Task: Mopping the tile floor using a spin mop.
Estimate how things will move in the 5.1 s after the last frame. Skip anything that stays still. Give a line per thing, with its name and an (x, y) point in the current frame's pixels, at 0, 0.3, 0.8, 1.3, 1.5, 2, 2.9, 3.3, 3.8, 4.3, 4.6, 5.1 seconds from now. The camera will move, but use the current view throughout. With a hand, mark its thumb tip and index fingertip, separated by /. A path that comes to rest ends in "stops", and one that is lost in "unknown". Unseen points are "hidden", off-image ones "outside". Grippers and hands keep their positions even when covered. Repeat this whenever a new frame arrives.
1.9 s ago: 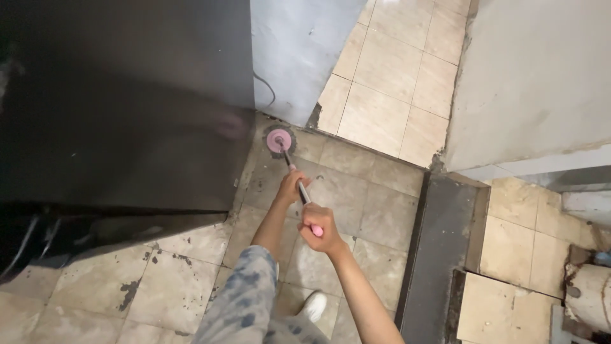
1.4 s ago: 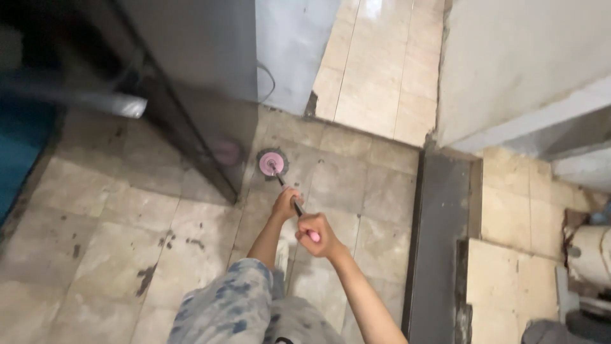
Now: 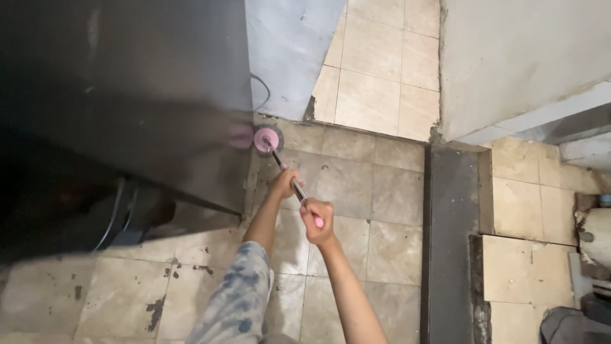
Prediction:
pink spin mop: (268, 142) (263, 210) (266, 258) (296, 139) (298, 133) (307, 212) (315, 171) (324, 142) (333, 228) (332, 242) (343, 179) (353, 140)
left hand: (307, 179)/(298, 174) (311, 231)/(302, 229) (315, 256)/(303, 265) (320, 194)/(313, 189) (331, 183)/(323, 177) (338, 247)/(329, 243) (320, 214)/(321, 217) (331, 182)/(331, 180) (347, 246)/(346, 245) (340, 266)/(343, 268) (348, 219)/(351, 223) (349, 184)/(358, 165)
right hand: (302, 208)/(311, 218) (315, 277)/(327, 287) (312, 337)/outside (305, 243)/(314, 248) (334, 210)/(338, 218) (347, 303)/(361, 314) (315, 283)/(330, 289) (339, 219)/(347, 231) (357, 308)/(364, 319) outside (353, 284)/(364, 295) (380, 202)/(386, 215)

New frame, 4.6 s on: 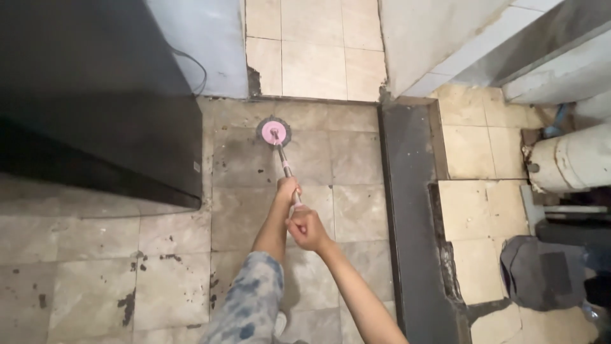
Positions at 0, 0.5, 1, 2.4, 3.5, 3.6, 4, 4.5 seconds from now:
pink spin mop: (275, 134) (280, 95) (265, 181) (271, 107) (304, 174) (304, 157) (309, 106) (323, 163)
left hand: (295, 178)/(299, 181) (291, 144)/(297, 124) (312, 195)/(306, 197) (304, 158)/(293, 154) (314, 212)/(317, 214) (313, 199)/(316, 200) (319, 151)/(321, 153) (335, 193)/(338, 193)
right hand: (287, 223)/(299, 232) (304, 144)/(313, 156) (327, 208)/(335, 226) (289, 166)/(300, 179) (314, 274)/(331, 281) (316, 246)/(330, 256) (326, 173)/(335, 186) (356, 227)/(359, 244)

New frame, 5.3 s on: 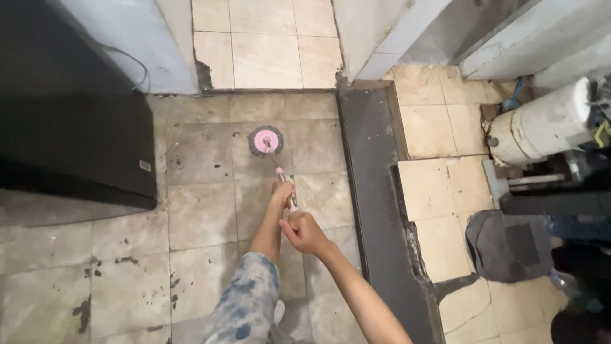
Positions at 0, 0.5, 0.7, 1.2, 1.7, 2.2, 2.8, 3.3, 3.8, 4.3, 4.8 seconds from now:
pink spin mop: (266, 142) (273, 83) (279, 78) (307, 170) (309, 149) (312, 82) (334, 145) (351, 180) (344, 103) (353, 88) (394, 177)
left hand: (293, 184)/(295, 186) (293, 124)/(296, 128) (293, 122)/(297, 124) (325, 191)/(327, 191) (321, 188)/(320, 186) (322, 130)/(322, 136) (347, 173)/(350, 177) (359, 200)/(361, 201) (348, 146)/(349, 146) (359, 132)/(359, 134) (397, 199)/(400, 201)
right hand: (282, 223)/(299, 235) (285, 123)/(295, 139) (290, 131)/(299, 148) (326, 218)/(339, 237) (322, 229)/(336, 240) (331, 141)/(340, 155) (363, 201)/(376, 217) (376, 248)/(389, 259) (363, 164)/(373, 175) (381, 153)/(390, 157) (444, 247)/(449, 249)

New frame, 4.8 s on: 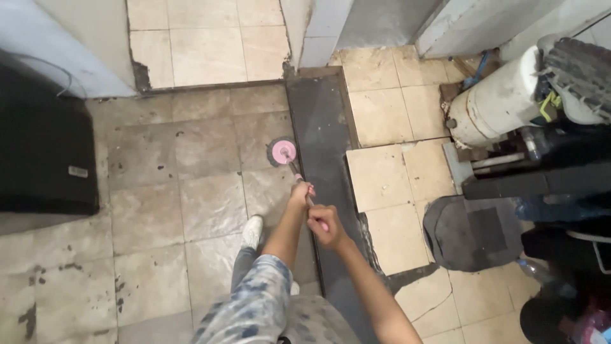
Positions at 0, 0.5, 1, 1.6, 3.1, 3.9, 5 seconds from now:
pink spin mop: (284, 153) (283, 154) (275, 83) (274, 60) (270, 79) (278, 173) (280, 174)
left hand: (312, 178)/(314, 180) (309, 174)/(309, 175) (303, 111)/(300, 110) (293, 113)/(296, 116) (287, 107)/(289, 110) (294, 187)/(302, 194) (295, 189)/(300, 195)
right hand: (308, 220)/(317, 222) (309, 216)/(316, 216) (300, 113)/(305, 114) (285, 128)/(289, 128) (290, 119)/(293, 121) (300, 249)/(305, 247) (277, 256)/(292, 257)

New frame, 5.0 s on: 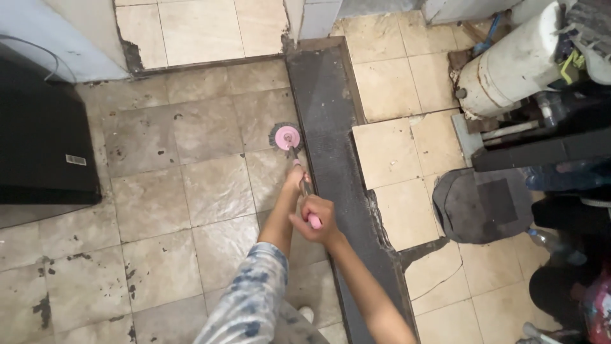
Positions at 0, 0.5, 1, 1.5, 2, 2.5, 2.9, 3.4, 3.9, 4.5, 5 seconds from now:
pink spin mop: (287, 140) (306, 209) (304, 268) (287, 194) (286, 204) (271, 282) (265, 237) (255, 175) (243, 278) (230, 268) (207, 191)
left hand: (301, 158)/(307, 165) (317, 217)/(323, 221) (318, 259)/(321, 266) (296, 198)/(304, 208) (301, 216)/(309, 218) (298, 274)/(300, 274) (291, 249)/(294, 251) (283, 203)/(284, 205) (267, 266)/(272, 272) (273, 274)/(273, 279) (248, 217)/(250, 220)
right hand: (291, 219)/(307, 219) (320, 306)/(333, 313) outside (288, 286)/(301, 291) (296, 293)/(309, 299) outside outside (276, 292)/(284, 289) outside outside (230, 310)/(236, 305)

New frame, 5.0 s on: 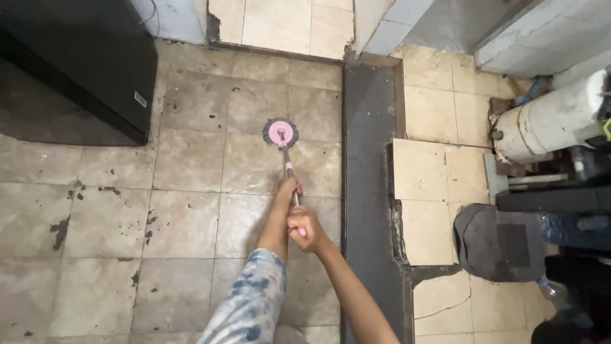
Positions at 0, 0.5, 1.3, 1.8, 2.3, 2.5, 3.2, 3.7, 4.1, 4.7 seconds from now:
pink spin mop: (281, 134) (260, 216) (256, 210) (255, 140) (231, 226) (216, 271) (197, 163) (184, 163) (154, 272) (143, 204)
left hand: (296, 178)/(298, 180) (282, 237)/(282, 241) (281, 240)/(280, 242) (275, 178)/(279, 173) (280, 245)/(272, 243) (265, 276)/(255, 274) (236, 216)/(232, 214) (228, 216)/(219, 212) (200, 283)/(197, 281) (197, 231)/(190, 235)
right hand: (290, 234)/(296, 232) (275, 336)/(278, 334) (264, 337)/(269, 334) (271, 231)/(276, 229) (261, 304)/(270, 303) outside (190, 280)/(194, 277) (179, 260)/(187, 258) outside (138, 299)/(147, 299)

